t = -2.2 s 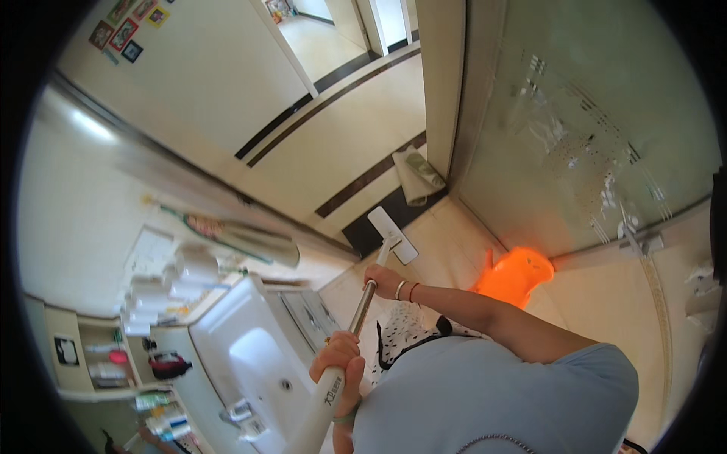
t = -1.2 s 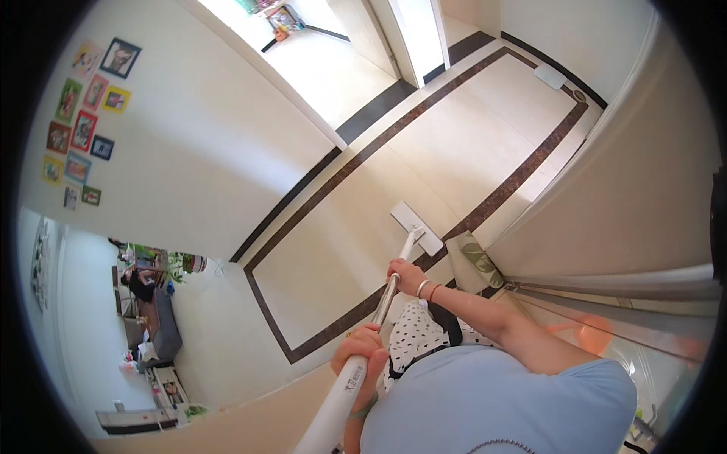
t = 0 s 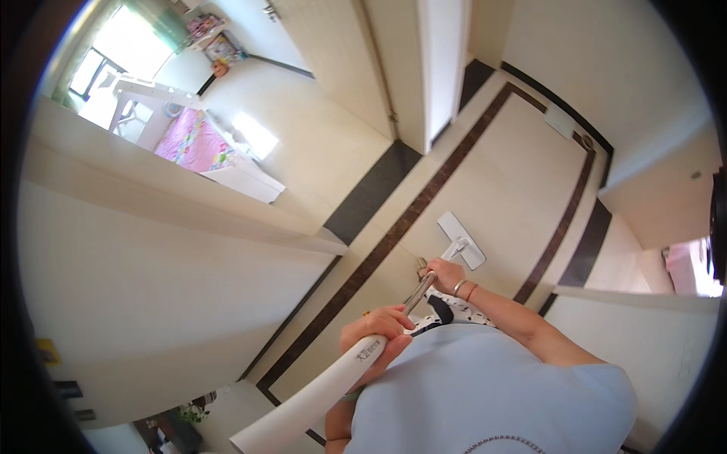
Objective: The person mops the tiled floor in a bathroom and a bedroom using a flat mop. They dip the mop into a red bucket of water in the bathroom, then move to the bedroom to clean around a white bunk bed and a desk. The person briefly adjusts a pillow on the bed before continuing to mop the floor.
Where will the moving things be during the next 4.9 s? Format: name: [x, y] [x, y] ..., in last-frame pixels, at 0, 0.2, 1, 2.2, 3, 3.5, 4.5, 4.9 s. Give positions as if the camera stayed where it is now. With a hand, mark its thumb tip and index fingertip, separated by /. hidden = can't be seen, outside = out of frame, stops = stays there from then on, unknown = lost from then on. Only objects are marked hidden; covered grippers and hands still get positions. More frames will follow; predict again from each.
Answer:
white flat mop with metal handle: [419, 292] [381, 232] [284, 87] [225, 53] [206, 47] [196, 47] stops
left hand: [411, 337]/[399, 339] [368, 256]/[353, 255] [260, 59]/[252, 61] [208, 38]/[205, 39] [195, 35]/[192, 37] [186, 37]/[184, 39] stops
right hand: [430, 275]/[428, 273] [392, 229]/[394, 227] [305, 110]/[307, 108] [241, 67]/[244, 65] [216, 60]/[218, 58] [206, 57]/[207, 55] stops

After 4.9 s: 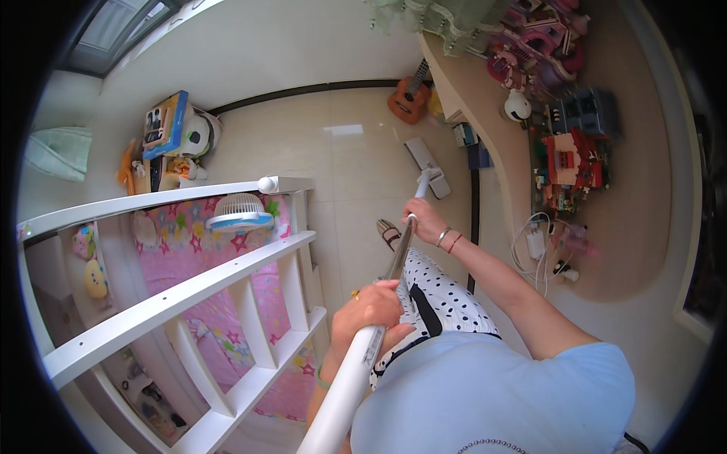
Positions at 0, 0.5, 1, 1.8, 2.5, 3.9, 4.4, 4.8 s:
white flat mop with metal handle: [406, 241] [380, 217] [345, 264] [219, 199] [195, 177] [343, 345] [352, 322] [346, 220]
left hand: [418, 320]/[399, 320] [375, 271]/[360, 277] [327, 342]/[321, 348] [174, 265]/[182, 269] [171, 189]/[172, 197] [355, 429]/[346, 435] [364, 405]/[355, 412] [366, 281]/[361, 295]
right hand: [405, 218]/[410, 215] [382, 198]/[386, 195] [358, 244]/[359, 242] [246, 195]/[248, 186] [211, 188]/[218, 177] [350, 323]/[354, 317] [363, 289]/[359, 288] [342, 191]/[347, 189]

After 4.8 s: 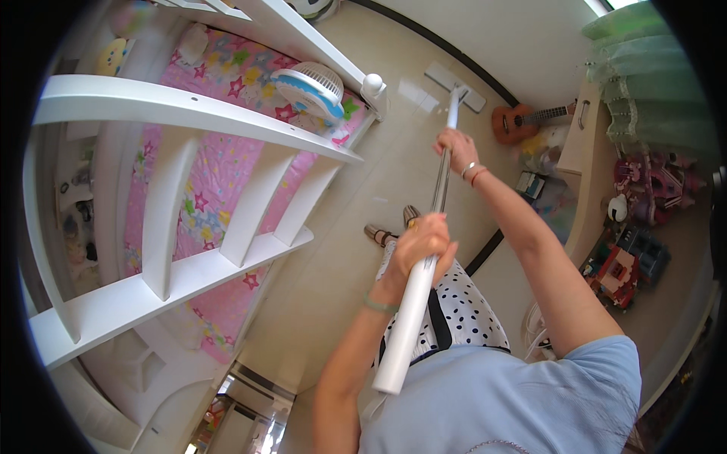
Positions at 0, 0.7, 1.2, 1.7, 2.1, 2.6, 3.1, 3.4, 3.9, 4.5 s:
white flat mop with metal handle: [443, 173] [335, 326] [309, 366] [418, 232] [395, 259] [299, 374] [347, 326] [422, 257] [405, 325] [345, 385]
left hand: [451, 241]/[442, 252] [319, 419]/[310, 423] [300, 448]/[288, 449] [413, 313]/[401, 323] [382, 344]/[373, 351] [285, 450]/[280, 451] [320, 413]/[318, 413] [402, 337]/[396, 344] [386, 404]/[378, 411] [345, 444]/[337, 450]
right hand: [436, 147]/[441, 150] [335, 301]/[345, 293] [318, 343]/[325, 337] [419, 196]/[424, 197] [408, 223]/[403, 221] [303, 350]/[310, 344] [353, 296]/[357, 291] [419, 222]/[424, 221] [404, 281]/[411, 283] [353, 349]/[341, 343]

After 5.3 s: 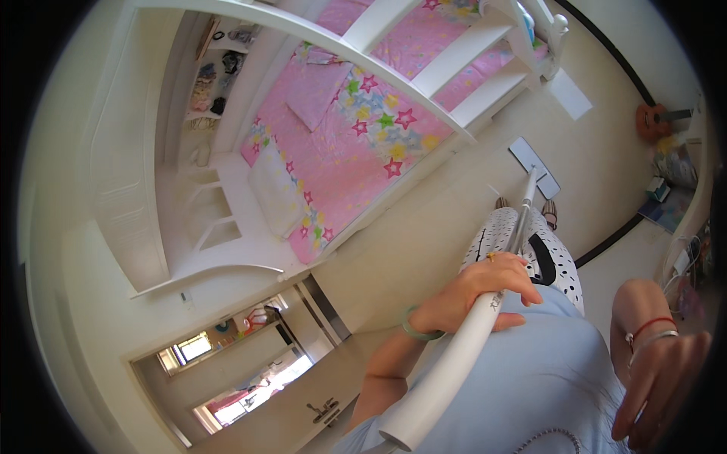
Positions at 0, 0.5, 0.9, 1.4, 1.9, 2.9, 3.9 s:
white flat mop with metal handle: [520, 227] [521, 236] [517, 235] [515, 226] [570, 217] [482, 245] [534, 208]
left hand: [521, 323]/[534, 301] [530, 324]/[542, 305] [527, 321]/[537, 304] [512, 316]/[505, 296] [571, 285]/[560, 277] [459, 324]/[450, 330] [518, 267]/[510, 269]

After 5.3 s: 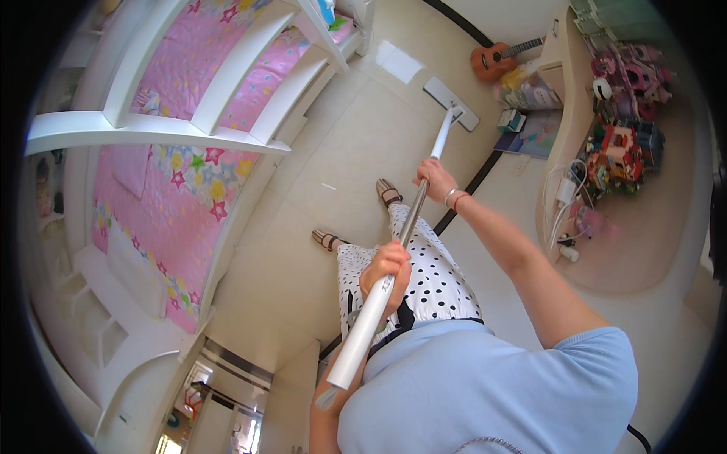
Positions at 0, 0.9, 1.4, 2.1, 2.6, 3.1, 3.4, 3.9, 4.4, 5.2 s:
white flat mop with metal handle: [417, 204] [269, 327] [404, 266] [359, 315] [304, 319] [282, 290] [222, 311] [214, 336] [303, 256] [223, 330]
left hand: [408, 263]/[400, 272] [251, 416]/[242, 414] [388, 330]/[381, 336] [336, 399]/[326, 405] [310, 426]/[297, 428] [242, 359]/[234, 363] [192, 380]/[189, 385] [176, 398]/[178, 400] [267, 321]/[259, 326] [185, 392]/[187, 391]
right hand: [416, 181]/[421, 179] [277, 296]/[287, 293] [407, 229]/[411, 229] [352, 272]/[359, 277] [293, 279]/[307, 280] [301, 257]/[302, 260] [243, 288]/[241, 288] [234, 318]/[234, 316] [327, 225]/[326, 225] [243, 307]/[245, 305]

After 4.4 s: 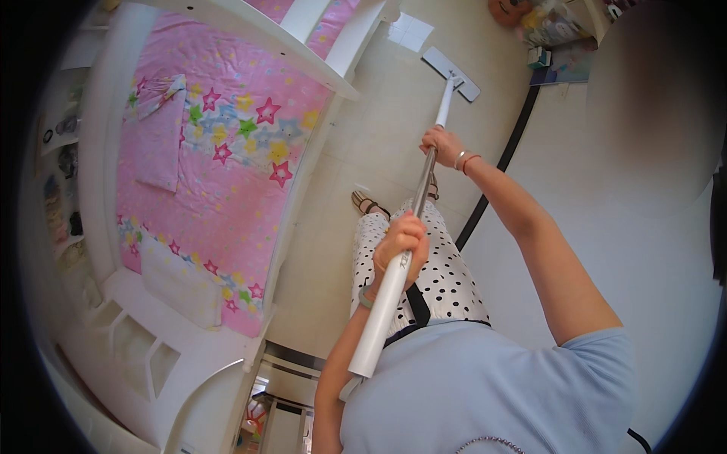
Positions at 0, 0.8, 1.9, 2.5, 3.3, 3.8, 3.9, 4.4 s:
white flat mop with metal handle: [427, 173] [332, 292] [321, 299] [497, 135] [436, 43] [360, 222] [340, 282] [335, 326]
left hand: [422, 241]/[413, 249] [297, 395]/[298, 394] [284, 403]/[283, 400] [506, 178]/[501, 175] [461, 65]/[455, 67] [345, 325]/[341, 337] [321, 381]/[321, 389] [314, 420]/[313, 419]
right hand: [426, 153]/[425, 152] [342, 266]/[343, 265] [330, 278]/[332, 275] [483, 118]/[488, 123] [424, 52]/[424, 50] [362, 205]/[359, 204] [345, 260]/[342, 259] [343, 297]/[343, 296]

